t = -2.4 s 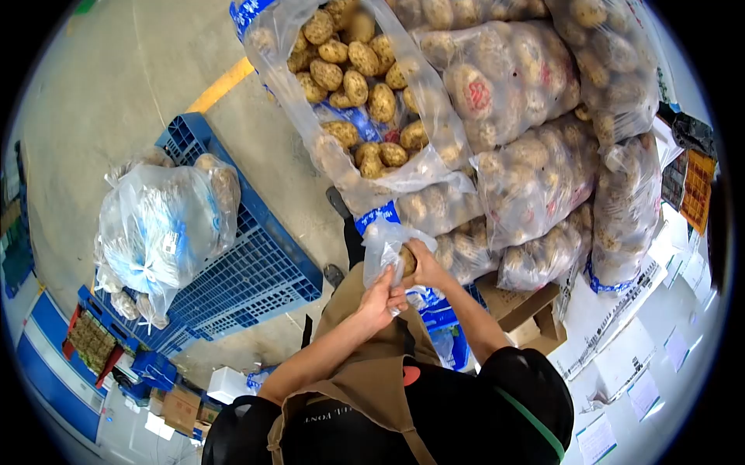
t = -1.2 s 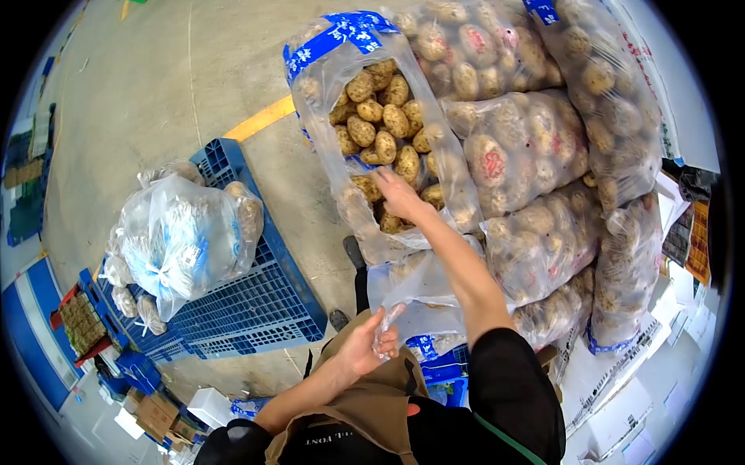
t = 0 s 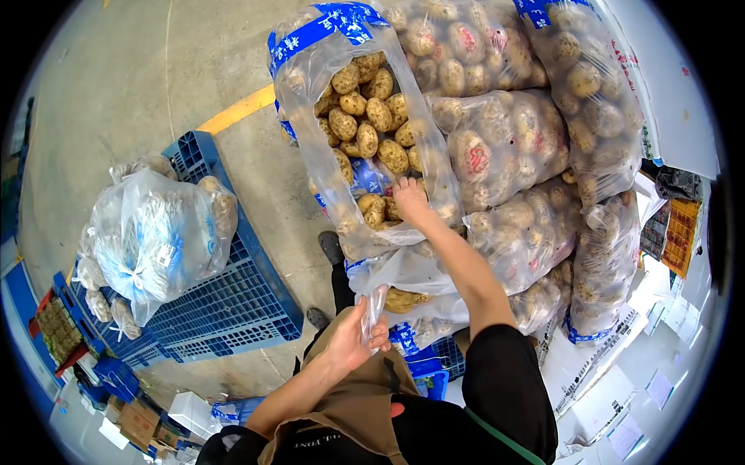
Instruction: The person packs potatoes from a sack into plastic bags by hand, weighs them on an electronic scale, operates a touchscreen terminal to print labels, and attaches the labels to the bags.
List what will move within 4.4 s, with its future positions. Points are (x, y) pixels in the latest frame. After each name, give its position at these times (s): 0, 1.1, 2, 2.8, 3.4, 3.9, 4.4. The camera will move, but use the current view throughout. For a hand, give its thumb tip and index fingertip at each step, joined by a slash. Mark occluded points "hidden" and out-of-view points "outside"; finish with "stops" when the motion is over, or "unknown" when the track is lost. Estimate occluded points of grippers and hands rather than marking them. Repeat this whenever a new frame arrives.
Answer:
clear plastic bag: (402, 291) (408, 294) (414, 288) (404, 275) (406, 275) (387, 275) (374, 272)
muddy oval potato: (402, 203) (408, 300) hidden hidden hidden hidden hidden
right hand: (402, 203)/(399, 186) (423, 306)/(406, 282) (416, 226)/(402, 196) (334, 85)/(352, 80) (355, 170)/(351, 144) (350, 100)/(350, 76) (346, 95)/(347, 89)

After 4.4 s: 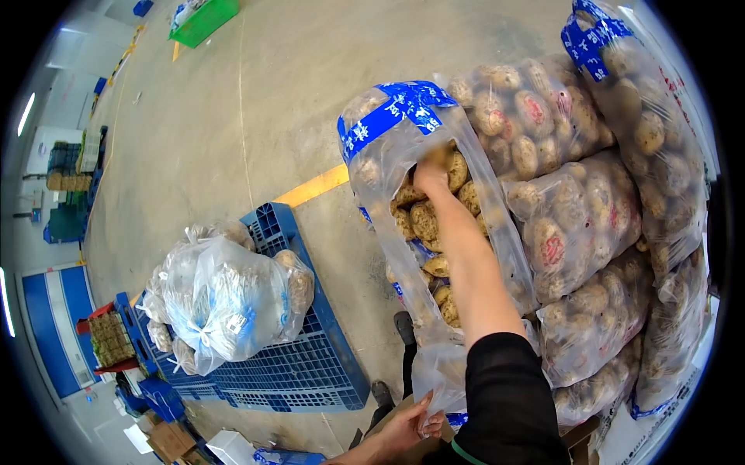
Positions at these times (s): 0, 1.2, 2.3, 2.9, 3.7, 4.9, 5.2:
clear plastic bag: (440, 374) (447, 388) (449, 430) (406, 452) (408, 412) outside outside
large speckled potato: hidden hidden hidden hidden (466, 201) outside outside
left hand: (428, 398)/(441, 395) (437, 419)/(451, 418) outside outside outside outside outside
right hand: (421, 182)/(421, 175) (412, 224)/(437, 200) (504, 411)/(510, 400) (479, 422)/(482, 412) (469, 200)/(468, 184) outside/(374, 461) outside

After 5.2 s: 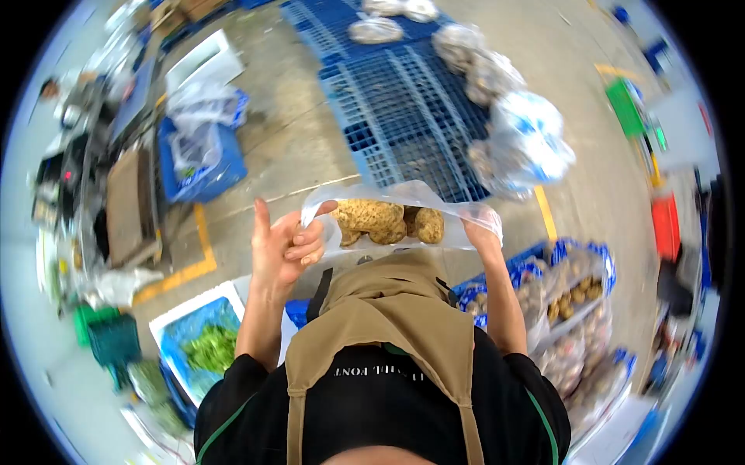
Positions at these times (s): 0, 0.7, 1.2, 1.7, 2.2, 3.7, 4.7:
clear plastic bag: (393, 219) (189, 248) (122, 247) (104, 223) (93, 213) (112, 211) (120, 208)
round speckled potato: hidden hidden hidden hidden hidden (132, 188) (101, 190)
large speckled potato: (369, 219) (169, 265) (114, 266) (95, 236) (85, 224) hidden hidden
left hand: (247, 197)/(331, 206) (125, 348)/(144, 292) (97, 332)/(104, 287) (68, 286)/(77, 256) (70, 251)/(78, 237) (87, 232)/(92, 225) (120, 200)/(120, 201)
right hand: (462, 209)/(466, 212) (197, 178)/(203, 171) (122, 193)/(126, 188) (99, 188)/(102, 182) (89, 188)/(88, 182) (126, 189)/(132, 184) (104, 193)/(98, 184)

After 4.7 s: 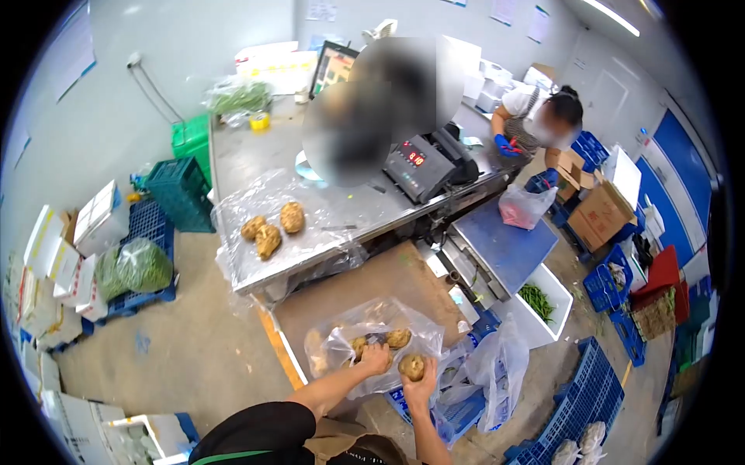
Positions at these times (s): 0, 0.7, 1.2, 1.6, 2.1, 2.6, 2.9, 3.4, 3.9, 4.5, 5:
clear plastic bag: (370, 339) (359, 336) (359, 336) (359, 336) (359, 336) (359, 336) (359, 336) (359, 336) (359, 336) (356, 343) (354, 348)
round speckled potato: (412, 366) (378, 354) (237, 192) (253, 201) (251, 202) (244, 204) (246, 201) (254, 201) stops
large oblong potato: hidden (420, 317) (303, 246) (293, 239) (298, 245) stops
large brown oval potato: hidden hidden hidden hidden hidden hidden (391, 361) (299, 244) (273, 203) stops
left hand: (387, 360)/(384, 350) (377, 370)/(382, 338) (239, 206)/(234, 179) (253, 207)/(252, 191) (252, 205)/(247, 193) (248, 207)/(239, 199) (251, 211)/(239, 196) (255, 211)/(247, 194) (249, 209)/(245, 196) (254, 210)/(248, 196) (255, 211)/(248, 197)
right hand: (408, 375)/(425, 358) (405, 330)/(448, 309) (289, 231)/(314, 223) (293, 243)/(305, 238) (396, 331)/(410, 330) (391, 335)/(406, 340) (384, 360)/(402, 360) (277, 236)/(310, 229) (251, 207)/(264, 193) (315, 348)/(316, 343) (348, 374)/(361, 364)

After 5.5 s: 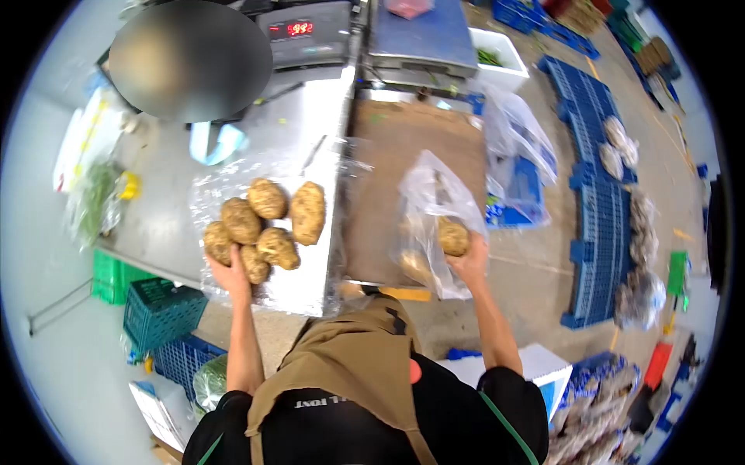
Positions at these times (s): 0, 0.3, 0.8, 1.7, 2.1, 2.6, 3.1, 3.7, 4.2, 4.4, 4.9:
clear plastic bag: (440, 223) (440, 223) (440, 223) (440, 223) (440, 223) (439, 228) (438, 228) (424, 218) stops
long tapered potato: (453, 236) (465, 229) (363, 216) (274, 284) (281, 281) stops
small potato: (255, 263) (255, 263) (255, 263) (255, 263) (255, 263) (255, 263) (255, 263) (255, 263) (255, 263) (250, 257) (314, 247)
left hand: (234, 247)/(209, 248) (232, 249)/(206, 247) (231, 253)/(205, 251) (228, 256)/(206, 252) (223, 257)/(207, 253) (283, 251)/(258, 227) (298, 244)/(274, 214) (306, 233)/(277, 205) (242, 265)/(231, 262) (256, 266)/(239, 264) (315, 275)/(298, 233)
right hand: (450, 255)/(466, 235) (450, 244)/(473, 221) (354, 243)/(367, 201) (284, 303)/(266, 266) (334, 267)/(335, 246) (460, 267)/(488, 264) (406, 268)/(410, 268) (367, 286)/(379, 271) (338, 259)/(336, 242) (294, 263)/(284, 245) (309, 267)/(315, 225)

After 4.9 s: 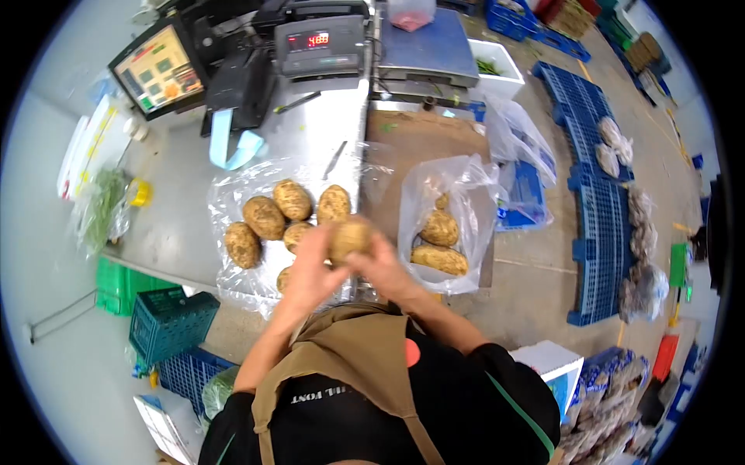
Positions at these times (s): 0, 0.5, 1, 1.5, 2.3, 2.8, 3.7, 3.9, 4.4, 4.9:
clear plastic bag: (446, 223) (446, 223) (446, 223) (446, 223) (446, 223) (446, 223) hidden hidden hidden (430, 215)
small potato: (349, 239) (373, 243) (392, 246) (392, 246) hidden hidden hidden hidden hidden hidden
pear-shaped potato: (298, 237) (298, 237) (302, 241) hidden hidden hidden hidden hidden hidden (265, 228)
left hand: (352, 266)/(336, 225) (362, 258)/(360, 251) (313, 265)/(308, 264) (274, 237)/(309, 220) (152, 203)/(154, 198) (145, 179)/(152, 175) (146, 164)/(152, 164) (147, 164)/(153, 164) (152, 167)/(158, 171) (153, 161)/(158, 163)
right hand: (347, 258)/(350, 219) (412, 241)/(422, 220) (418, 236)/(422, 230) (275, 287)/(256, 255) (160, 217)/(165, 203) (147, 164)/(141, 152) (131, 125)/(125, 115) (133, 125)/(127, 115) (154, 140)/(150, 133) (301, 208)/(308, 203)

